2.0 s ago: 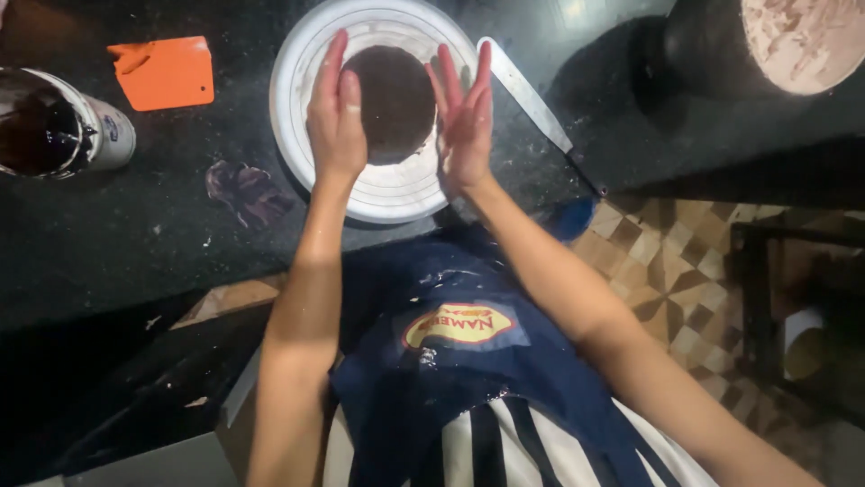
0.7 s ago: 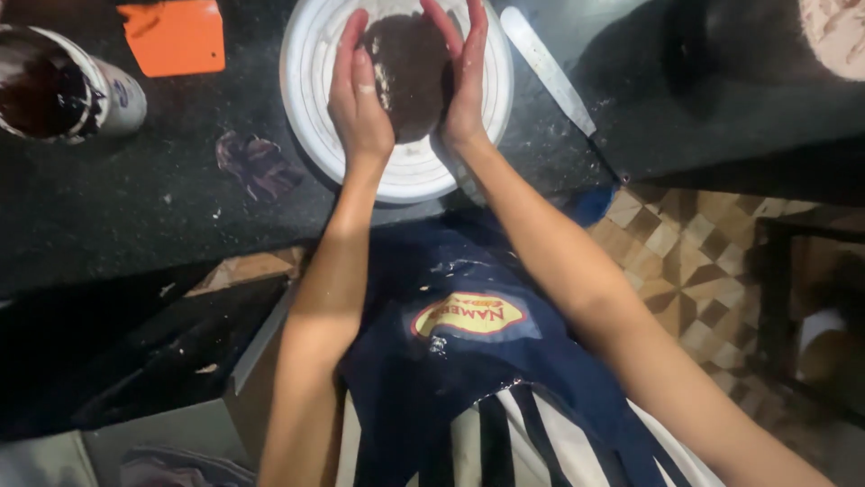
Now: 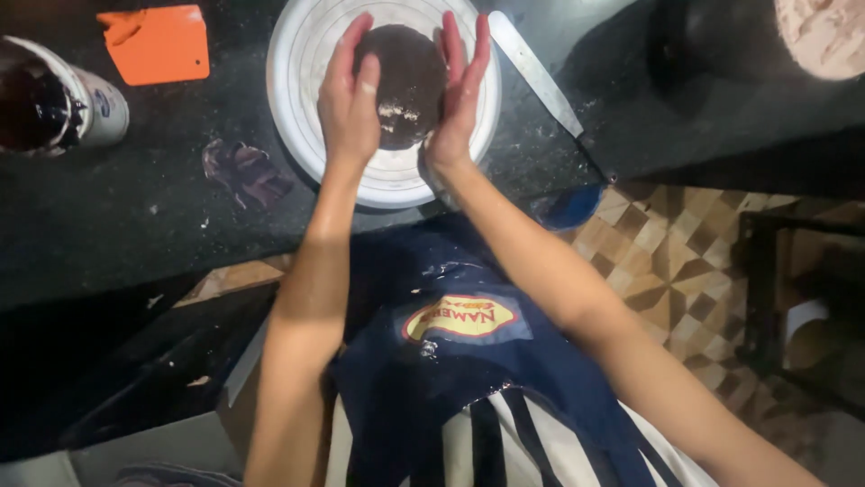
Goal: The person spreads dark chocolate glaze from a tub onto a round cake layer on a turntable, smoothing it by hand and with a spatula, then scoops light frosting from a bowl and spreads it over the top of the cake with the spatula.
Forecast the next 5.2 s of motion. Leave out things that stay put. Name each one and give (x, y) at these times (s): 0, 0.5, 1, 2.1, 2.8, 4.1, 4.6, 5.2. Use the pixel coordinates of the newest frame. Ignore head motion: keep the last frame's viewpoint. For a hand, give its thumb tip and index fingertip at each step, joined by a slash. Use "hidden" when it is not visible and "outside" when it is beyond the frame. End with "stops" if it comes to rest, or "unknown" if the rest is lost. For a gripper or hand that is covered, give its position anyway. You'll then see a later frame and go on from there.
white round cake turntable: (384, 95) (384, 95) (384, 95) (384, 95) (384, 95) (384, 95) (386, 89) (389, 77)
round chocolate cake layer: (400, 87) (434, 76) (431, 69) (414, 74) (400, 78) (382, 95) (396, 75) (396, 75)
left hand: (370, 57)/(364, 19) (438, 73)/(427, 10) (435, 75)/(419, 5) (357, 50)/(365, 10) (315, 54)/(326, 15) (311, 60)/(326, 28) (281, 22)/(269, 8) (315, 179)/(303, 167)
right hand: (482, 71)/(484, 18) (502, 68)/(511, 11) (509, 58)/(511, 4) (507, 52)/(496, 8) (508, 53)/(496, 7) (478, 67)/(459, 23) (542, 67)/(520, 27) (591, 108)/(573, 84)

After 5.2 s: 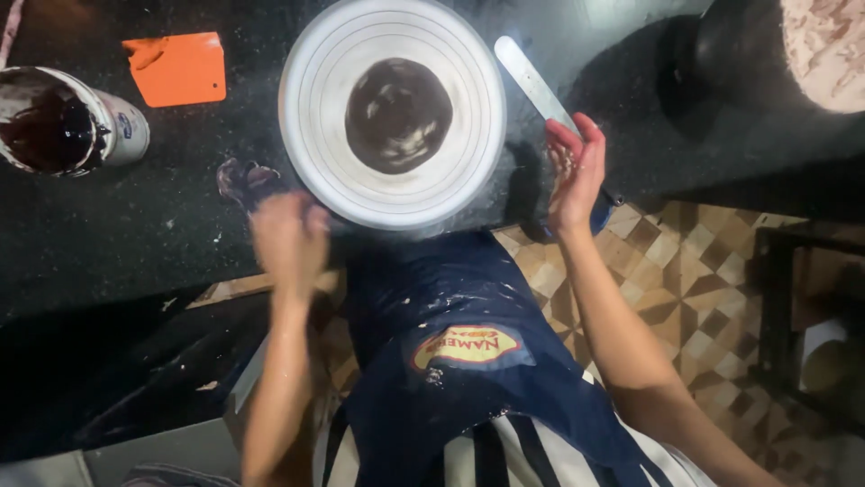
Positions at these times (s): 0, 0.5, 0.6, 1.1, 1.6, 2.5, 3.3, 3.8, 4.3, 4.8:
white round cake turntable: (392, 114) (392, 114) (392, 114) (392, 114) (392, 114) (392, 114) (392, 114) (406, 106) (458, 42) outside
long metal icing spatula: (554, 111) (554, 111) (554, 111) (554, 111) (554, 111) (519, 211) (605, 269) (609, 220) (739, 192) (812, 147)
crumpled dark purple cloth: (251, 184) (288, 248) (305, 224) (217, 246) (277, 301) (531, 236) (468, 216) (381, 198) (277, 176) (277, 176)
left hand: (322, 209)/(311, 197) (274, 251)/(280, 221) (242, 283)/(247, 235) (163, 260)/(192, 226) (274, 312)/(263, 311) (505, 239)/(511, 227) (443, 207)/(434, 188) (320, 178)/(309, 159) (392, 134)/(362, 101) (384, 115)/(348, 75)
right hand: (597, 145)/(580, 118) (268, 286)/(232, 214) (220, 313)/(180, 230) (259, 308)/(229, 256) (298, 306)/(310, 297) (539, 243)/(527, 262) (624, 335)/(616, 320) (612, 249)/(602, 238) (736, 227)/(737, 222) (810, 161)/(809, 129)

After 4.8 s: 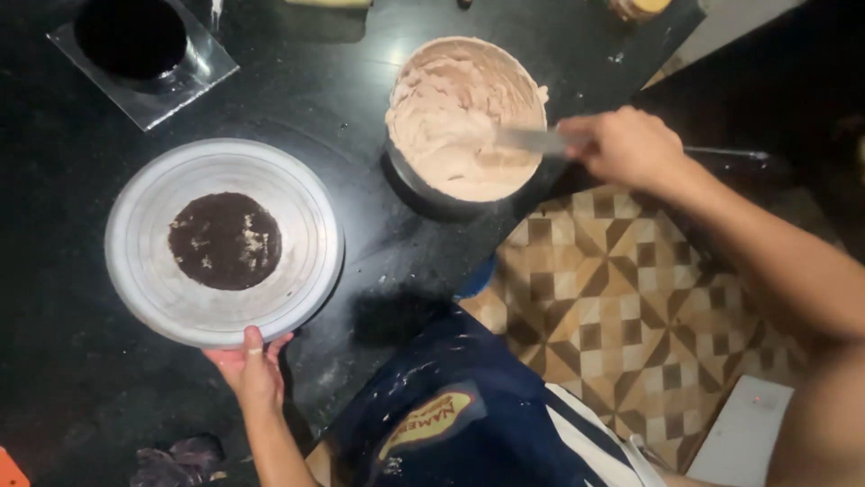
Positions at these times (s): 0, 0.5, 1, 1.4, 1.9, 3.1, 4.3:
white round cake turntable: (223, 243) (259, 212) (259, 212) (259, 212) (259, 212) (200, 268) (212, 270)
long metal icing spatula: (568, 141) (557, 128) (546, 194) (605, 161) (541, 216) (343, 207) (322, 209)
left hand: (255, 327)/(208, 316) (356, 319)/(336, 299) (489, 216)/(409, 153) (476, 219)/(409, 161) (473, 212)/(414, 165) (298, 318)/(293, 310) (308, 329)/(306, 317)
right hand: (568, 159)/(553, 135) (551, 144)/(543, 124) (546, 205)/(534, 187) (627, 178)/(588, 153) (543, 222)/(531, 207) (413, 209)/(397, 192) (397, 238)/(372, 214)

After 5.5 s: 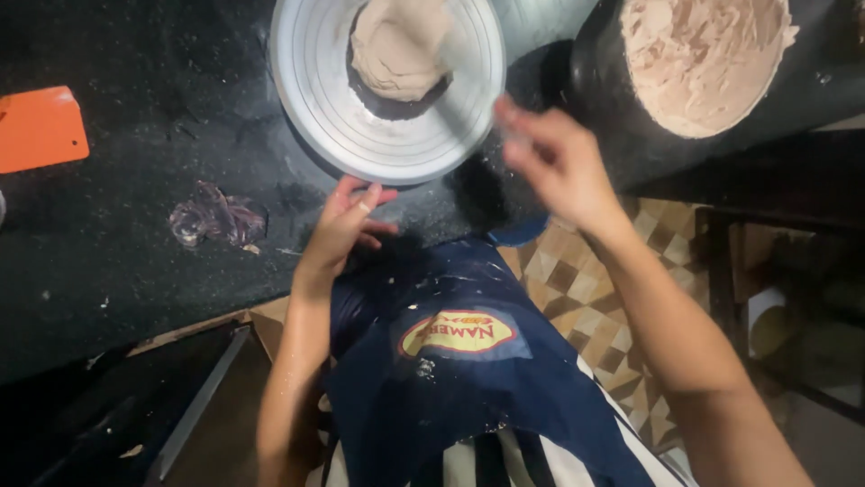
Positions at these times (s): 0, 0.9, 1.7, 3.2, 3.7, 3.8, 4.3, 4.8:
white round cake turntable: (388, 68) (395, 66) (390, 65) (391, 77) (384, 69) (380, 67) (384, 64) (363, 55)
long metal icing spatula: (493, 97) (509, 128) (497, 145) (795, 165) (715, 152) (696, 147) (687, 149) (652, 153)
left hand: (370, 183)/(368, 170) (375, 180)/(368, 166) (375, 181)/(370, 169) (330, 172)/(326, 167) (349, 175)/(351, 167) (352, 177)/(356, 170) (364, 176)/(369, 170) (244, 49)/(257, 40)
right hand: (502, 161)/(493, 122) (522, 171)/(513, 133) (522, 179)/(515, 144) (827, 177)/(808, 142) (725, 162)/(717, 138) (710, 162)/(698, 144) (686, 197)/(698, 160) (658, 231)/(665, 200)

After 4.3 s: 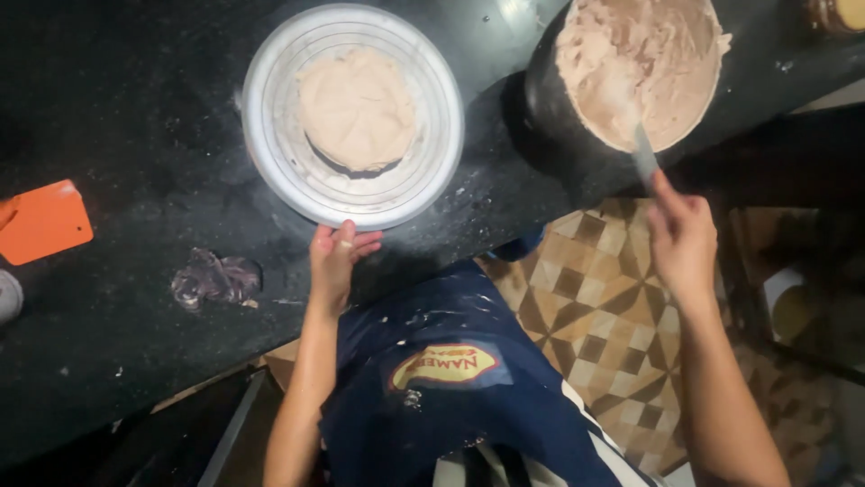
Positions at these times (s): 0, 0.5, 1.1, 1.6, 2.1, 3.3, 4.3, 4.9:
white round cake turntable: (353, 116) (333, 110) (323, 148) (323, 148) (323, 148) (320, 109) (360, 110) (358, 123)
long metal icing spatula: (650, 165) (615, 174) (462, 142) (459, 146) (460, 151) (688, 178) hidden (290, 119)
left hand: (346, 220)/(352, 213) (222, 119)/(235, 106) (452, 206)/(452, 177) (435, 208)/(440, 169) (433, 210)/(438, 180) (342, 226)/(335, 217) (323, 156)/(310, 149) (341, 171)/(325, 162)
right hand: (655, 211)/(662, 175) (629, 249)/(632, 218) (472, 152)/(455, 141) (465, 148)/(446, 138) (468, 162)/(446, 146) (702, 187)/(684, 167) (331, 85)/(299, 86) (320, 100)/(294, 111)

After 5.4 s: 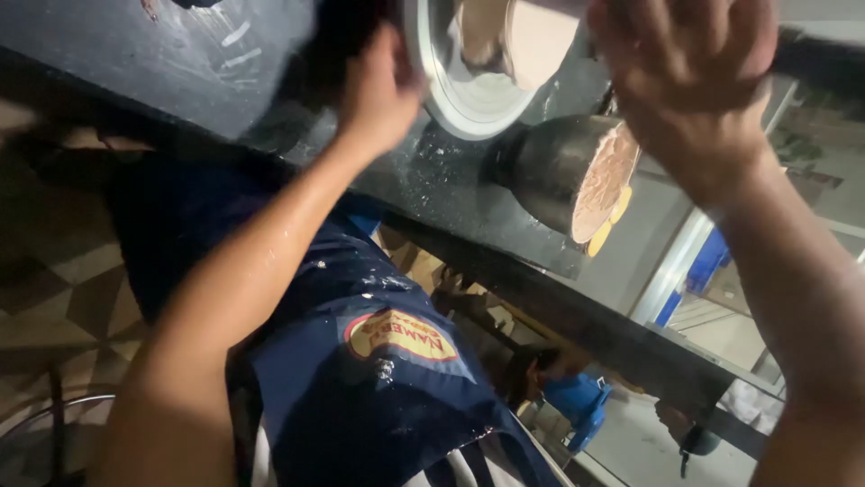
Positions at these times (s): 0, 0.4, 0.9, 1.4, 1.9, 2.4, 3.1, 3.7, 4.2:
white round cake turntable: (476, 57) (468, 67) (399, 40) outside (382, 0) (451, 70) (459, 85) (465, 92) hidden
long metal icing spatula: (595, 11) (571, 60) (608, 145) (622, 208) (586, 243) (641, 126) (549, 59) (548, 85) (537, 88)
left hand: (428, 80)/(422, 45) (424, 54)/(414, 33) (342, 63)/(339, 30) (293, 71)/(271, 53) (307, 64)/(293, 49) (406, 126)/(404, 108) (420, 103)/(408, 81) (414, 65)/(405, 61) unknown
right hand: (659, 36)/(636, 17) (628, 93)/(607, 64) (644, 174)/(642, 152) (630, 216)/(630, 203) (596, 249)/(584, 237) (673, 166)/(666, 155) (608, 93)/(579, 77) (605, 97)/(566, 97) (600, 105)/(551, 87)

